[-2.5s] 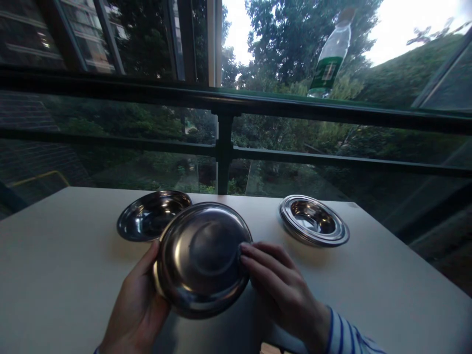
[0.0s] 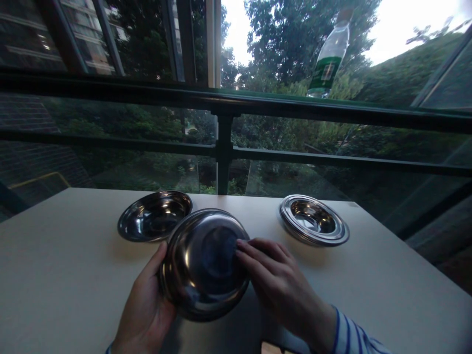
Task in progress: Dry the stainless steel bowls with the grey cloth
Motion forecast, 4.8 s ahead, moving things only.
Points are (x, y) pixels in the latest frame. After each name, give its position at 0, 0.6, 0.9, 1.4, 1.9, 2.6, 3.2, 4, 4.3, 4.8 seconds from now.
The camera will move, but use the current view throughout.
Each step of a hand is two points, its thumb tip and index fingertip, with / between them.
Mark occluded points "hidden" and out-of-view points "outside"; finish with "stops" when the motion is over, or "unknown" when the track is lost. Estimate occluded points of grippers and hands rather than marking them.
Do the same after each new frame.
stainless steel bowl: (206, 264) (218, 275) (218, 275) (225, 277) (223, 275) (212, 269) (216, 270) (218, 278) (219, 280) (216, 276)
grey cloth: (239, 246) (229, 262) (231, 263) (238, 260) (239, 260) (236, 265) (238, 264) (240, 265) (240, 266) (236, 246)
left hand: (171, 248)/(183, 234) (188, 251)/(199, 244) (186, 251)/(198, 245) (189, 253)/(201, 247) (186, 252)/(198, 245) (180, 252)/(193, 242) (184, 252)/(197, 242) (188, 254)/(201, 247) (189, 256)/(203, 248) (185, 254)/(199, 244)
right hand: (248, 276)/(230, 259) (239, 290)/(224, 276) (238, 294)/(224, 281) (234, 303)/(220, 286) (235, 302)/(220, 285) (239, 305)/(221, 292) (239, 300)/(221, 283) (233, 305)/(216, 276) (236, 302)/(219, 277) (242, 285)/(225, 259)

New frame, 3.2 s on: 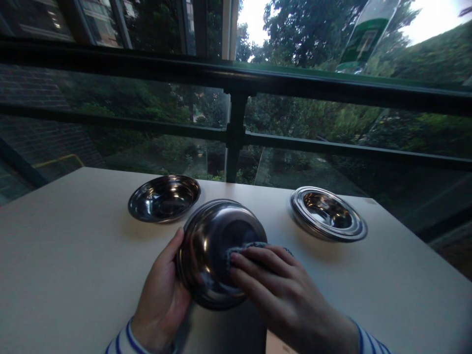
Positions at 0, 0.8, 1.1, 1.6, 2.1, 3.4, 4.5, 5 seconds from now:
stainless steel bowl: (222, 254) (224, 262) (225, 263) (222, 260) (226, 262) (226, 262) (219, 255) (219, 255)
grey cloth: (246, 250) (248, 251) (247, 252) (244, 232) (252, 243) (253, 234) (248, 230) (248, 228)
right hand: (246, 285)/(228, 267) (239, 288)/(223, 260) (243, 286)/(226, 261) (249, 270)/(232, 244) (246, 277)/(228, 253) (252, 265)/(236, 244) (262, 258)/(242, 238) (264, 255)/(243, 238)

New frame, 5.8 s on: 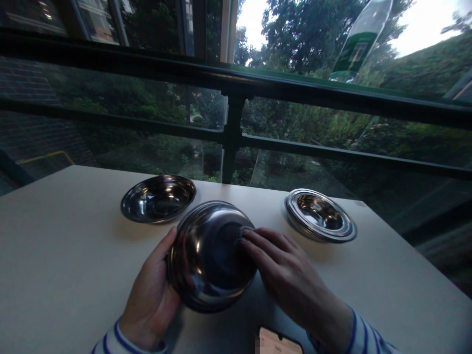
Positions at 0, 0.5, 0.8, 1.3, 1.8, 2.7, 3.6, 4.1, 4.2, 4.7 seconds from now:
stainless steel bowl: (212, 257) (206, 250) (204, 247) (205, 251) (206, 251) (210, 252) (214, 254) (215, 257) (216, 259) (220, 262)
grey cloth: (244, 233) (241, 244) (241, 242) (230, 258) (228, 260) (235, 236) (237, 238) (230, 252) (225, 259) (233, 241)
left hand: (179, 232)/(192, 222) (173, 232)/(187, 221) (173, 230)/(184, 220) (173, 232)/(187, 221) (175, 232)/(189, 220) (176, 234)/(190, 221) (182, 233)/(197, 224) (184, 236)/(199, 228) (185, 236)/(201, 228) (192, 237)/(207, 228)
right hand: (261, 261)/(238, 244) (255, 271)/(233, 255) (260, 268)/(236, 253) (247, 281)/(226, 268) (242, 286)/(224, 268) (251, 278)/(233, 244) (265, 278)/(236, 245) (247, 287)/(228, 261) (243, 296)/(222, 268) (244, 278)/(227, 249)

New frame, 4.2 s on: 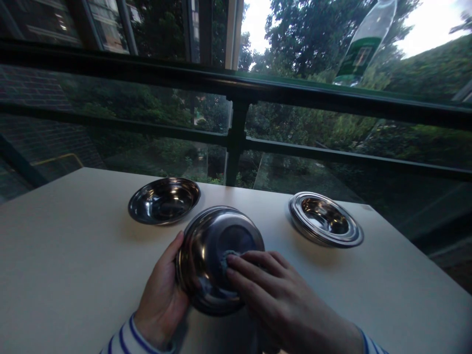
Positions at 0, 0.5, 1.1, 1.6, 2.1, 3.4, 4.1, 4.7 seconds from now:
stainless steel bowl: (220, 261) (224, 264) (223, 262) (223, 263) (227, 266) (221, 261) (227, 267) (226, 267)
grey cloth: (229, 261) (237, 243) (237, 242) (229, 258) (239, 241) (227, 259) (237, 243) (239, 240)
left hand: (190, 237)/(205, 230) (197, 238)/(211, 230) (197, 239)/(210, 230) (195, 238)/(209, 230) (200, 241)/(214, 232) (191, 237)/(206, 230) (200, 240)/(215, 232) (199, 240)/(214, 233)
right hand: (247, 298)/(226, 270) (248, 281)/(231, 251) (247, 278)/(233, 246) (243, 299)/(225, 270) (249, 277)/(236, 249) (241, 299)/(223, 272) (248, 281)/(233, 254) (248, 277)/(234, 249)

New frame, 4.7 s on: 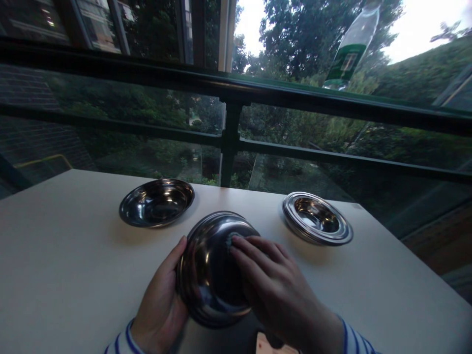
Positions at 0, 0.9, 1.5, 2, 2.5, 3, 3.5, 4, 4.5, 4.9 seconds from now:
stainless steel bowl: (221, 268) (218, 266) (224, 272) (223, 271) (224, 270) (227, 274) (225, 271) (221, 268) (219, 267) (210, 261)
grey cloth: (233, 242) (234, 244) (232, 242) (221, 253) (220, 258) (225, 244) (242, 229) (221, 259) (235, 236) (240, 234)
left hand: (194, 242)/(209, 235) (191, 240)/(205, 231) (199, 243)/(212, 235) (197, 243)/(212, 238) (197, 243)/(211, 236) (201, 244)/(214, 237) (199, 242)/(212, 233) (193, 242)/(207, 234) (191, 242)/(206, 233) (186, 239)/(199, 229)
right hand: (243, 278)/(229, 250) (244, 280)/(229, 253) (243, 279)/(227, 251) (231, 295)/(215, 268) (233, 297)/(214, 273) (233, 289)/(218, 257) (248, 266)/(233, 238) (233, 295)/(215, 268) (246, 272)/(229, 247) (251, 265)/(234, 242)

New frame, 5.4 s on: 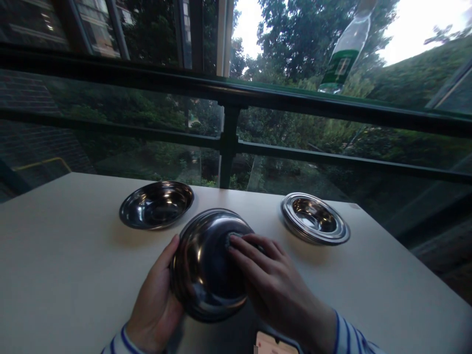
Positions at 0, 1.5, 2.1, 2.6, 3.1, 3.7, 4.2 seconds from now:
stainless steel bowl: (213, 265) (202, 251) (205, 255) (213, 260) (212, 262) (219, 261) (217, 262)
grey cloth: (232, 241) (236, 244) (236, 245) (228, 244) (238, 239) (217, 256) (238, 228)
left hand: (185, 239)/(199, 231) (170, 235)/(184, 224) (172, 236)/(185, 225) (185, 240)/(200, 230) (186, 238)/(200, 229) (188, 241)/(204, 234) (189, 239)/(204, 229)
right hand: (248, 269)/(230, 245) (246, 279)/(226, 260) (248, 275)/(229, 258) (237, 284)/(220, 256) (250, 268)/(235, 248) (231, 300)/(208, 272) (240, 272)/(229, 239)

